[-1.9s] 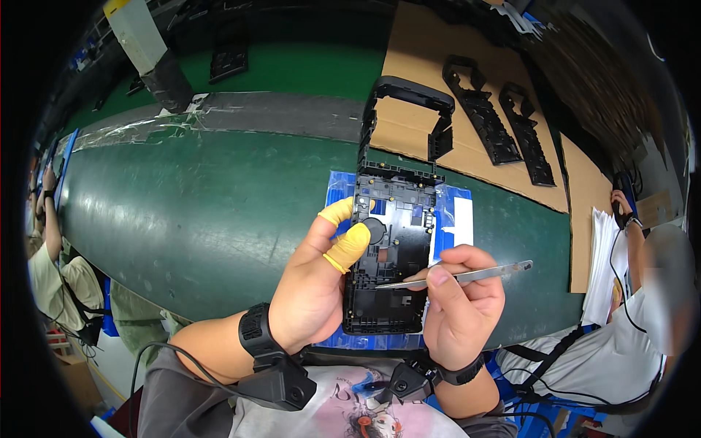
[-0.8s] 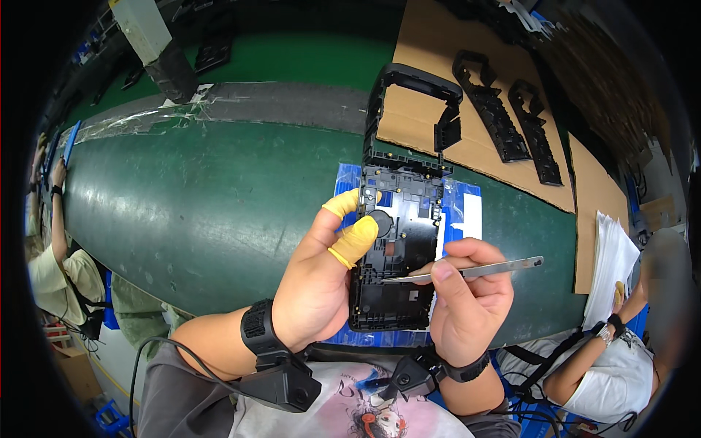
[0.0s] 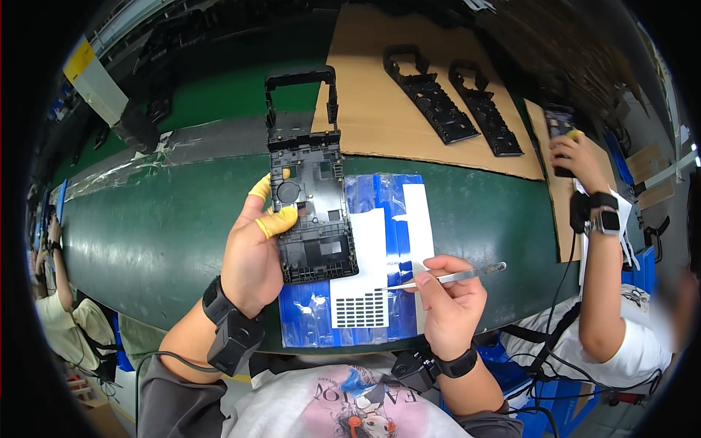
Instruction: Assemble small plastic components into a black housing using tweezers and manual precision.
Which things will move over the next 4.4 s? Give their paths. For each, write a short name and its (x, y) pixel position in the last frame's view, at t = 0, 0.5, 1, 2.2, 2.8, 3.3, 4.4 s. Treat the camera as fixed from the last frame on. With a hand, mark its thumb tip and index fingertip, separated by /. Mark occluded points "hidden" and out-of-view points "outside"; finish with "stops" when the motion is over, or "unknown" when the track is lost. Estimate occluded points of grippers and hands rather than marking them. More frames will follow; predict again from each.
metal tweezers: (447, 278) (447, 280) (424, 265) (426, 253) (491, 292) (503, 289) (450, 287)
black plastic housing: (310, 186) (295, 201) (303, 225) (281, 218) (181, 149) (144, 120) (144, 120)
black plastic housing: (434, 101) (434, 101) (434, 101) (434, 101) (434, 101) (434, 101) (307, 214)
left hand: (294, 213)/(292, 173) (263, 195)/(284, 183) (299, 222)/(315, 209) (316, 246)/(315, 211) (257, 57)/(245, 48) (370, 78)/(358, 73) (280, 228)/(286, 193)
right hand: (424, 277)/(432, 259) (423, 279)/(431, 263) (404, 265)/(415, 240) (424, 247)/(429, 226) (475, 286)/(488, 273) (489, 281)/(499, 272) (424, 285)/(436, 272)

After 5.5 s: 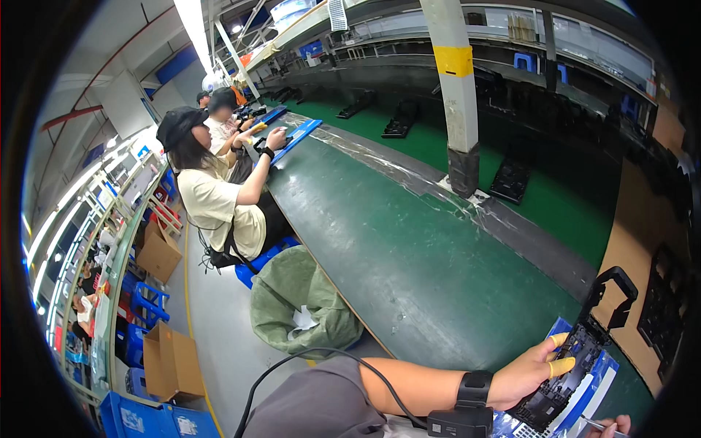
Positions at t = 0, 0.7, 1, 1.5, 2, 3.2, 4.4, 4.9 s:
metal tweezers: (605, 428) (570, 429) (578, 426) (575, 421) (576, 421) outside (589, 415) (598, 413)
black plastic housing: (572, 361) (585, 361) (583, 366) (583, 367) (581, 367) (580, 356) (577, 380) (574, 368)
left hand: (572, 360)/(580, 335) (568, 361)/(575, 340) (567, 369)/(575, 347) (568, 371)/(576, 350) (562, 391)/(575, 350) (562, 346)/(568, 334) (565, 373)/(570, 366) (558, 374)/(565, 354)
right hand: (614, 425)/(623, 413) (561, 421)/(576, 414) (572, 421)/(587, 412) (574, 415)/(585, 406) (570, 414)/(583, 406) (581, 432)/(591, 425) (581, 410)/(595, 397) (595, 408)/(607, 395)

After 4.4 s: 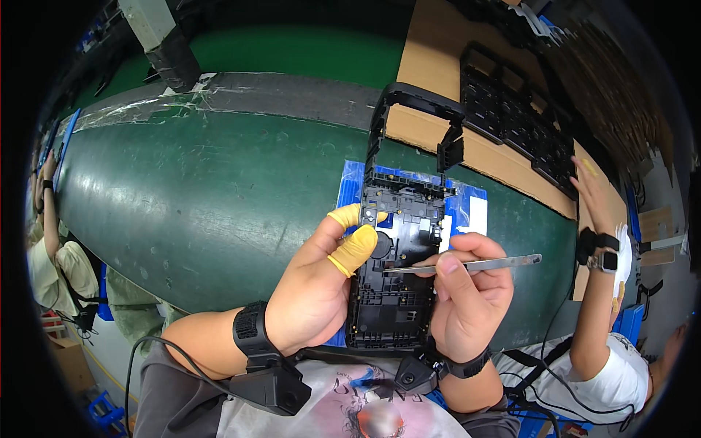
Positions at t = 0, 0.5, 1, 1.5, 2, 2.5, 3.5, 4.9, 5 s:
metal tweezers: (466, 266) (482, 258) (517, 317) (515, 322) (503, 301) (482, 303) (489, 299) (459, 283) (457, 282)
black plastic housing: (401, 228) (386, 212) (345, 36) (330, 21) stops
black plastic housing: (482, 99) (482, 99) (482, 99) (527, 100) (433, 204) (377, 186) (379, 196) (396, 210) (394, 208)
left hand: (367, 225)/(385, 210) (364, 230)/(368, 197) (309, 20)/(304, 19) (442, 75)/(425, 69) (380, 173)/(387, 156) (337, 183)/(338, 147) (355, 194)/(350, 152) (367, 211)/(368, 175) (368, 211)/(369, 174)
right hand: (446, 264)/(460, 238) (470, 253)/(481, 229) (510, 310)/(520, 300) (505, 312)/(517, 304) (483, 294)/(495, 280) (463, 298)/(472, 284) (472, 295)/(484, 279) (440, 281)/(457, 258) (439, 278)/(457, 256)

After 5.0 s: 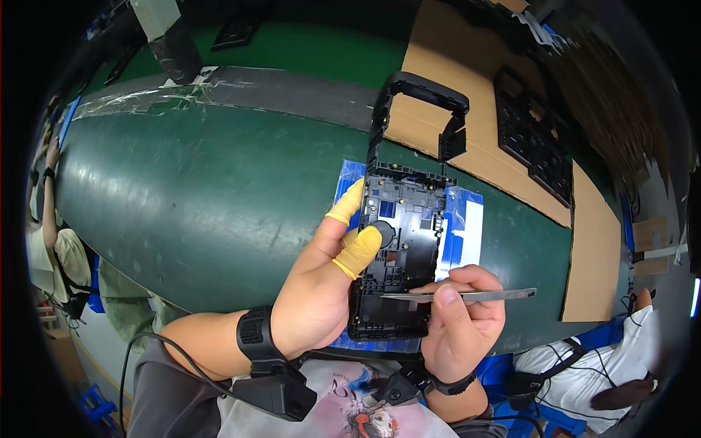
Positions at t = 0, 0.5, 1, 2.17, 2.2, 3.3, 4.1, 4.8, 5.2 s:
metal tweezers: (460, 297) (459, 291) (462, 292) (475, 294) (484, 296) (500, 312) (462, 276) (479, 289) (514, 329)
black plastic housing: (403, 222) (401, 221) (404, 218) (404, 213) (401, 211) (397, 217) (402, 222) (407, 227) (401, 195)
left hand: (377, 224)/(377, 183) (392, 260)/(370, 182) (383, 265)/(372, 181) (379, 292)/(365, 175) (378, 291)/(363, 174) (361, 198)/(365, 162) unknown
right hand: (443, 293)/(461, 271) (441, 288)/(459, 263) (451, 280)/(461, 260) (470, 289)/(485, 268) (483, 291)/(498, 270) (495, 307)/(506, 293) (454, 266)/(463, 246) (480, 282)/(490, 262) (509, 320)/(518, 314)

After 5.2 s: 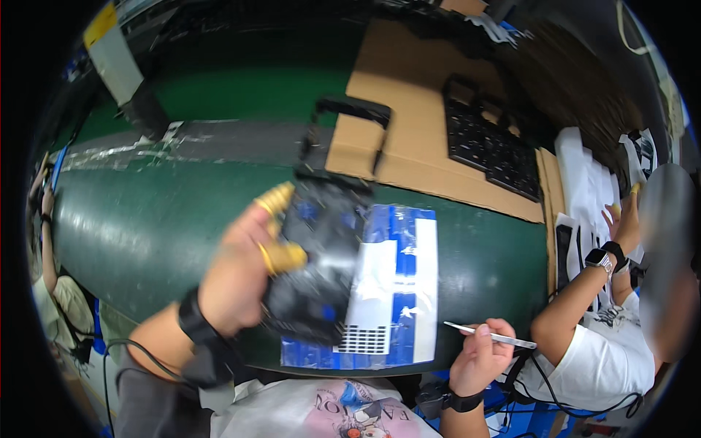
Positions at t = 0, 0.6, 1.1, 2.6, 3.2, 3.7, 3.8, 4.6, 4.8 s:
metal tweezers: (491, 335) (488, 339) (493, 338) (428, 324) (417, 318) (416, 314) (417, 313) (422, 322) (421, 323)
black plastic housing: (323, 230) (283, 75) (283, 75) (283, 75) (283, 75) (283, 75) (283, 75) hidden hidden
black plastic housing: (466, 128) (466, 128) (394, 108) (360, 261) (345, 257) (349, 256) (350, 255) (303, 227) (302, 232)
left hand: (299, 242)/(300, 191) (450, 114)/(428, 109) (374, 96)/(378, 88) (328, 257)/(332, 223) (327, 263)/(331, 218) (338, 279)/(327, 222) (345, 304)/(329, 223) (265, 218)/(280, 192) (265, 219)/(281, 192)
right hand: (483, 327)/(494, 319) (478, 330)/(490, 322) (484, 328)/(497, 320) (410, 324)/(425, 300) (398, 318)/(414, 294) (395, 312)/(412, 290) (393, 311)/(410, 289) (402, 321)/(411, 305) (399, 323)/(408, 307)

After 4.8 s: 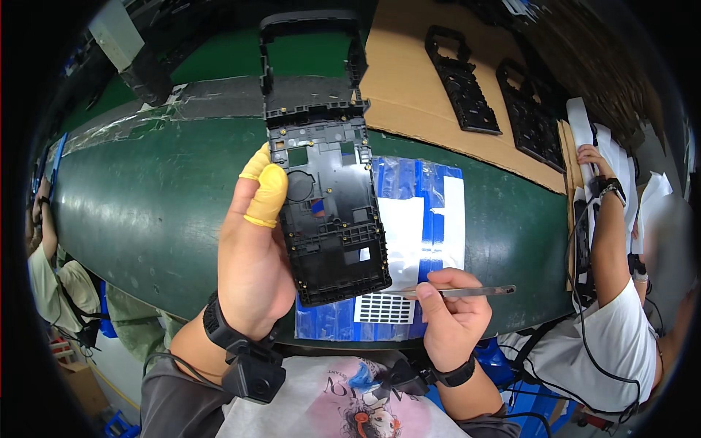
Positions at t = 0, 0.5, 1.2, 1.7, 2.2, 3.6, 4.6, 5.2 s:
metal tweezers: (447, 292) (476, 267) (446, 254) (455, 258) (521, 299) (473, 279) (494, 303) (459, 292)
black plastic housing: (324, 177) (368, 213) (374, 215) (377, 216) (349, 76) (271, 30) stops
black plastic housing: (464, 87) (464, 87) (464, 87) (464, 87) (464, 87) (447, 84) (391, 208) (392, 212)
left hand: (278, 166)/(296, 140) (328, 198)/(350, 172) unknown
right hand: (424, 291)/(433, 274) (465, 266)/(480, 238) (430, 252)/(445, 227) (444, 252)/(457, 231) (518, 291)/(524, 283) (450, 275)/(461, 259) (483, 300)/(498, 281) (437, 290)/(457, 266)

